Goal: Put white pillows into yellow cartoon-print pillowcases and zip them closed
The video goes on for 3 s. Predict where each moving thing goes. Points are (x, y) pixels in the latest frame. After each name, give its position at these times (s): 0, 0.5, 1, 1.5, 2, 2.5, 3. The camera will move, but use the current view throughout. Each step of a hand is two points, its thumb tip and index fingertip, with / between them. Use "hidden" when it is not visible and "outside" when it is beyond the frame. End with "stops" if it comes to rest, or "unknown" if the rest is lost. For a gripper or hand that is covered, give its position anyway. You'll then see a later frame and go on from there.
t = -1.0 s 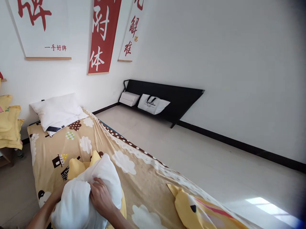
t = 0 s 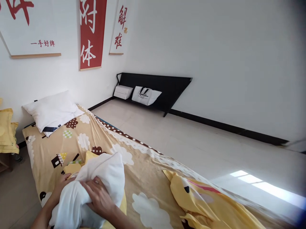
white pillow: (91, 191) (95, 183) (92, 199) (86, 208) (86, 204) (87, 194) (76, 169)
yellow rabbit-print pillowcase: hidden (73, 174) (69, 179) (87, 176) (87, 174) (83, 169) (87, 197)
right hand: (83, 203)/(79, 185) (81, 181)/(80, 172) (96, 193)/(95, 176) (89, 194)/(87, 196) (98, 201)/(97, 183) (83, 177)/(83, 171) (98, 170)/(101, 158)

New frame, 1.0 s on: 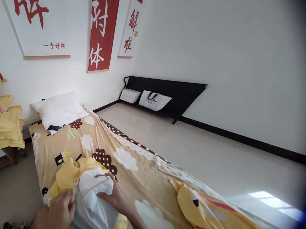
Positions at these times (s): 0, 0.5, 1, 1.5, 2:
white pillow: (93, 198) (88, 207) (87, 202) (89, 194) (78, 168)
yellow rabbit-print pillowcase: (72, 177) (90, 176) (90, 174) (87, 168) (88, 197)
left hand: (70, 196)/(72, 199) (82, 177)/(84, 178) (83, 170)/(84, 173) (79, 168)/(82, 174) (62, 166)/(64, 157)
right hand: (98, 193)/(97, 176) (91, 194)/(88, 196) (100, 202)/(100, 184) (85, 176)/(86, 170) (101, 171)/(104, 160)

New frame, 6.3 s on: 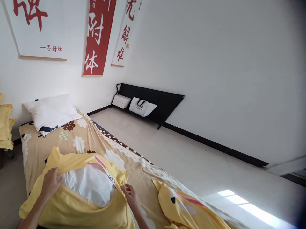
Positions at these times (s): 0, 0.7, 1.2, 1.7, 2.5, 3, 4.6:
white pillow: (90, 184) (90, 172) (91, 178) (96, 178) (102, 181) (112, 148) (100, 164)
yellow rabbit-print pillowcase: (79, 205) (85, 187) (89, 191) (93, 193) (101, 199) (109, 176) (95, 157)
left hand: (60, 175)/(59, 170) (52, 159)/(55, 158) (47, 164)/(58, 156) (48, 163)/(58, 152) (46, 167)/(57, 161) (54, 131)/(62, 128) (70, 151)/(78, 146)

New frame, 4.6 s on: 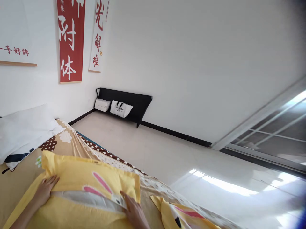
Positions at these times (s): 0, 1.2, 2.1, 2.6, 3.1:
white pillow: (88, 200) (79, 228) outside outside outside
yellow rabbit-print pillowcase: (81, 191) (84, 209) outside outside (73, 227)
left hand: (46, 191)/(58, 178) (37, 217)/(42, 196) outside outside/(36, 217) (32, 223)/(45, 205)
right hand: (129, 210)/(121, 193) outside/(121, 219) outside outside outside/(115, 209)

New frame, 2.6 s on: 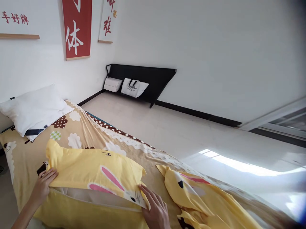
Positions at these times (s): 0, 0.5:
white pillow: (93, 197) (90, 189)
yellow rabbit-print pillowcase: (93, 184) (88, 181)
left hand: (44, 184)/(58, 173) (55, 176)/(64, 166)
right hand: (148, 206)/(139, 187) (130, 187)/(124, 172)

